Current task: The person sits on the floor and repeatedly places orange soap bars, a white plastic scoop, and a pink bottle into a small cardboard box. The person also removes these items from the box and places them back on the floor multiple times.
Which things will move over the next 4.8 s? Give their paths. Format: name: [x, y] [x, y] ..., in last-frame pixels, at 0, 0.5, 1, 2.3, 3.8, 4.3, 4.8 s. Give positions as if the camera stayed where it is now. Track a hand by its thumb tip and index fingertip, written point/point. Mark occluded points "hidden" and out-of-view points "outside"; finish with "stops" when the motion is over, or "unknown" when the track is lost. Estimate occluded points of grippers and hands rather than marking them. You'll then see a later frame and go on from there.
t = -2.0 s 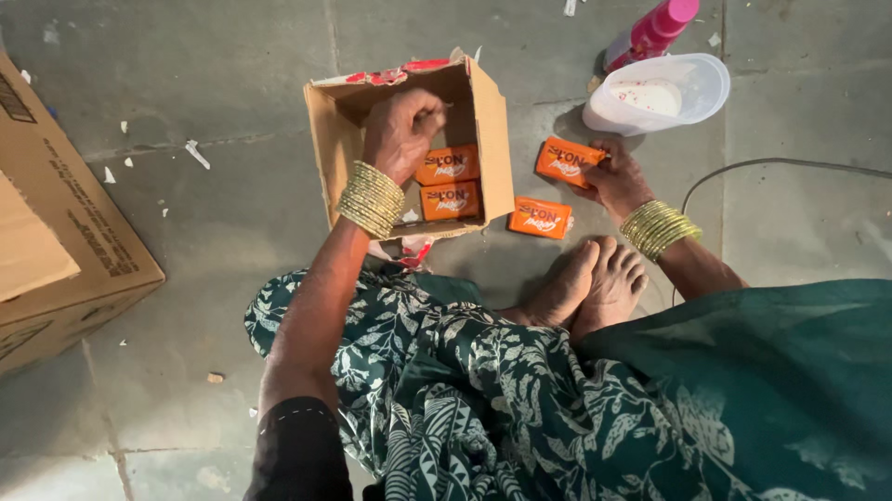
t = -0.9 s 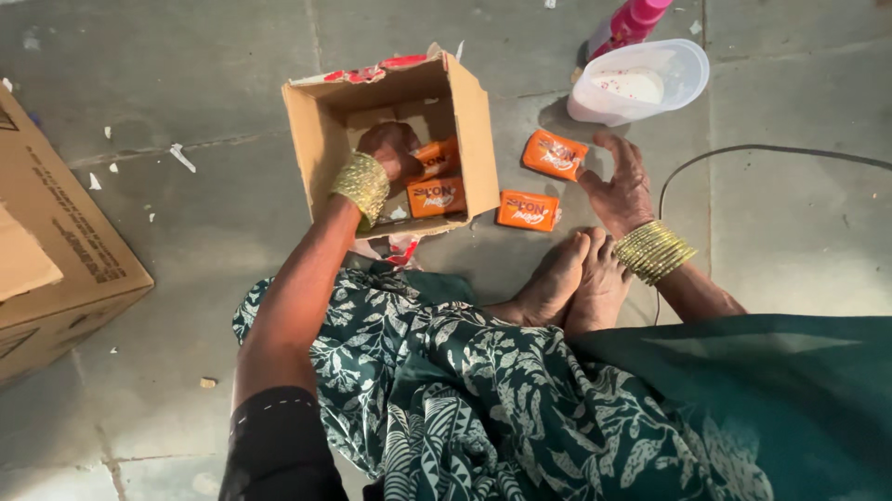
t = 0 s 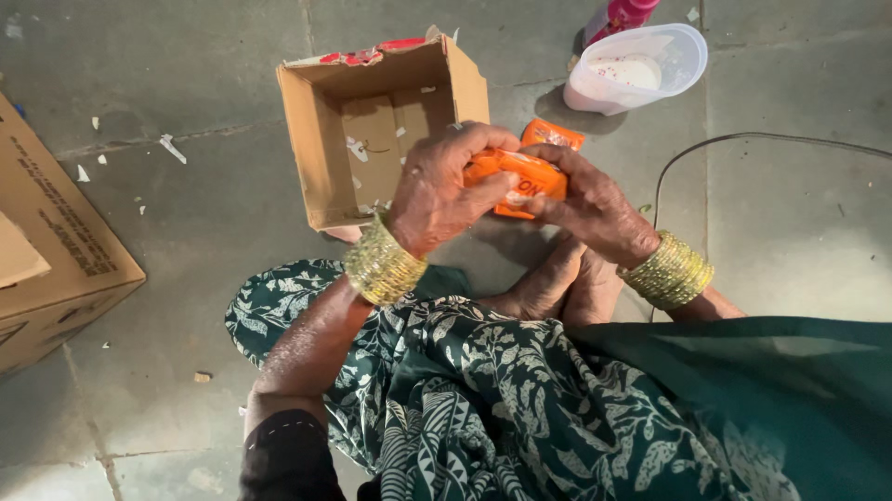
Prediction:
orange soap bar: [516, 209] [516, 209] [554, 185] [548, 168] stops
orange soap bar with rounded ends: [516, 175] [576, 213] [570, 222] [564, 213] [548, 205] stops
orange soap bar: [440, 190] [440, 190] [440, 190] [440, 190] [415, 143] [517, 235] [523, 243]
left hand: [512, 176]/[511, 140] [531, 241]/[525, 210] [522, 202]/[525, 173] [571, 250]/[559, 200] [419, 145]/[409, 116] [524, 244]/[523, 204] [537, 296]/[544, 271]
right hand: [536, 206]/[527, 158] [589, 221]/[582, 201] [589, 229]/[580, 207] [567, 220]/[583, 194] [571, 188]/[579, 148] [543, 236]/[528, 202] [539, 243]/[542, 222]

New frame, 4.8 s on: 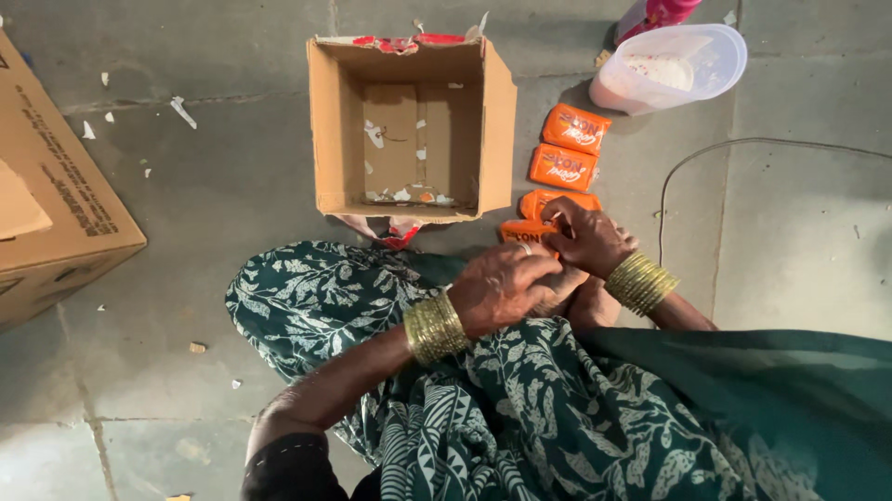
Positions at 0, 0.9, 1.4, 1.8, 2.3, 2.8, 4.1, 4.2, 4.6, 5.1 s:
translucent white plastic scoop: [668, 68] [668, 68] [668, 68] [668, 68] [670, 62] [691, 38] [369, 107] [371, 109] [355, 98] [345, 95]
left hand: [546, 293]/[554, 268] [519, 263]/[524, 233] [554, 256]/[558, 242] [595, 166]/[605, 145] [636, 41]/[632, 30] [644, 1]/outside [351, 92]/[340, 101] [338, 98]/[341, 101] [318, 82]/[318, 85] [514, 58]/[513, 41]
right hand: [547, 239]/[551, 218] [563, 230]/[567, 219] [555, 231]/[560, 223] [541, 291]/[532, 260] [520, 281]/[524, 253] [532, 278]/[539, 254] [532, 277]/[534, 254] [535, 276]/[537, 257] [533, 274]/[543, 253] [538, 280]/[543, 253]

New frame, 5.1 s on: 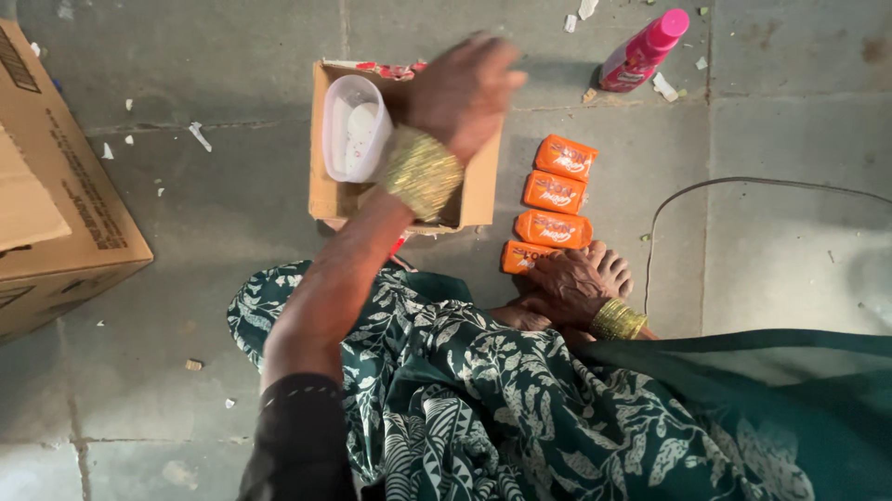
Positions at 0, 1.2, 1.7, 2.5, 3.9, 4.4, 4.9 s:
pink bottle: [641, 53] [436, 132] [356, 198] [369, 200] [358, 204] [355, 200] [352, 195]
left hand: [506, 99]/[505, 84] [428, 136]/[425, 104] [349, 205]/[344, 182] [358, 198]/[346, 187] [338, 209]/[348, 191] [399, 203]/[397, 178] [542, 246]/[550, 238]

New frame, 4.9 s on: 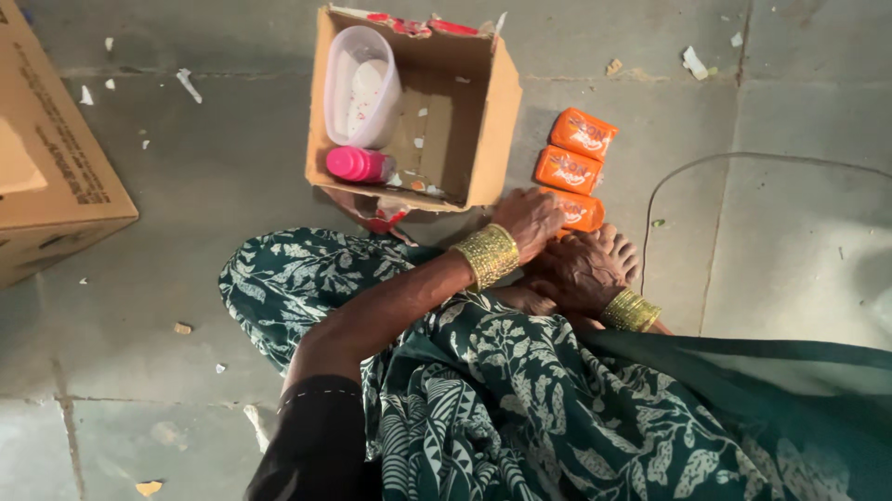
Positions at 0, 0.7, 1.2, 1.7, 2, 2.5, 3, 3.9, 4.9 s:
orange soap bar with rounded ends: [571, 210] [571, 210] [571, 210] [560, 209] [560, 212] [562, 216] [551, 229] [465, 118] [452, 158]
orange soap bar: [528, 245] [517, 253] [431, 106] [459, 102] [465, 106] [465, 106] [462, 84] stops
left hand: [548, 229]/[557, 221] [508, 265]/[508, 245] [424, 113]/[423, 73] [447, 88]/[454, 84] [458, 97]/[453, 94] [454, 96]/[453, 104] [458, 84]/[450, 82] [440, 127]/[438, 82] [465, 167]/[464, 149]
right hand: [536, 285]/[536, 261] [533, 281]/[539, 269] [541, 254]/[545, 237] [565, 236]/[566, 199] [565, 226]/[567, 201] [561, 228]/[564, 204] [555, 228]/[547, 208] [572, 194]/[583, 139] [583, 199]/[581, 156]

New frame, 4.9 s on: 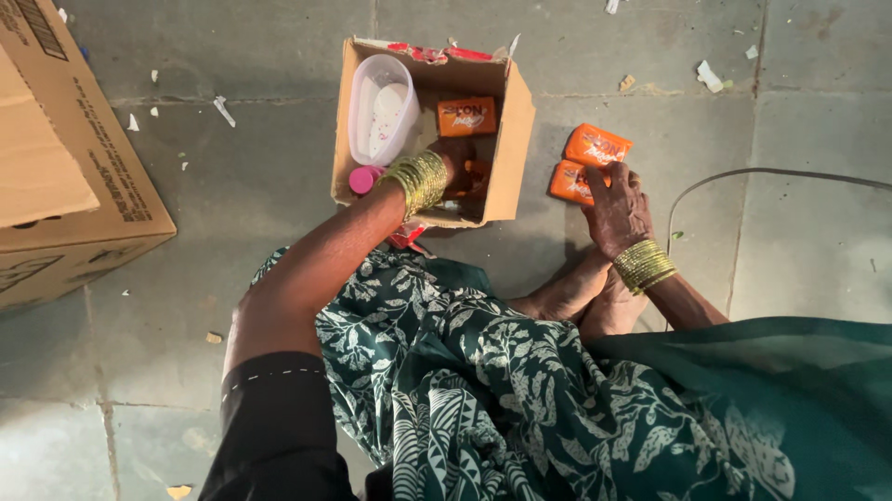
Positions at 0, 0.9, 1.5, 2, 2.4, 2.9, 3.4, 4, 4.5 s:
orange soap bar: [598, 146] [598, 146] [598, 146] [598, 146] [598, 146] [598, 146] [598, 146] [613, 149] [627, 153]
orange soap bar: [580, 184] [578, 196] [569, 207] [567, 185] [438, 113] [443, 187] [433, 182] stops
orange soap bar with rounded ends: [460, 175] [451, 157] [449, 145] stops
left hand: [473, 183]/[472, 166] [471, 152]/[472, 138] [463, 108]/[456, 92] [551, 191]/[552, 138] [433, 109]/[427, 64] [438, 165]/[444, 156] [440, 121]/[440, 117] [601, 147]/[613, 118] [612, 160]/[616, 136]
right hand: [587, 215]/[585, 173] [578, 223]/[585, 179] [575, 223]/[575, 186] [549, 219]/[585, 160] [564, 205]/[596, 130] [557, 230]/[557, 194] [556, 262]/[547, 237] [547, 255]/[537, 232] [547, 253]/[544, 236]

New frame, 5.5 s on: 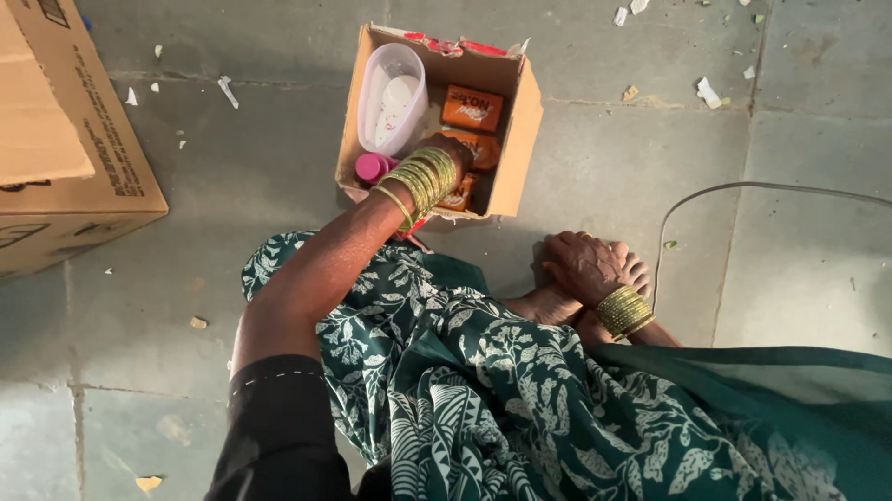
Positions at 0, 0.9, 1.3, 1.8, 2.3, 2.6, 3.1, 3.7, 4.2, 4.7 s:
left hand: [450, 172]/[457, 164] [463, 208]/[465, 210] [511, 174]/[510, 177] [498, 170]/[511, 162] [436, 219]/[440, 200] [291, 281]/[285, 252] [280, 348]/[288, 302] [278, 359]/[281, 315] [291, 445]/[285, 390] [295, 476]/[294, 422]
right hand: [551, 265]/[552, 248] [552, 263]/[553, 247] [551, 261]/[553, 250] [584, 222]/[584, 200] [744, 188]/[759, 173] [778, 243]/[890, 203] [770, 319]/outside [602, 344]/[660, 337] [733, 413]/[817, 418] outside

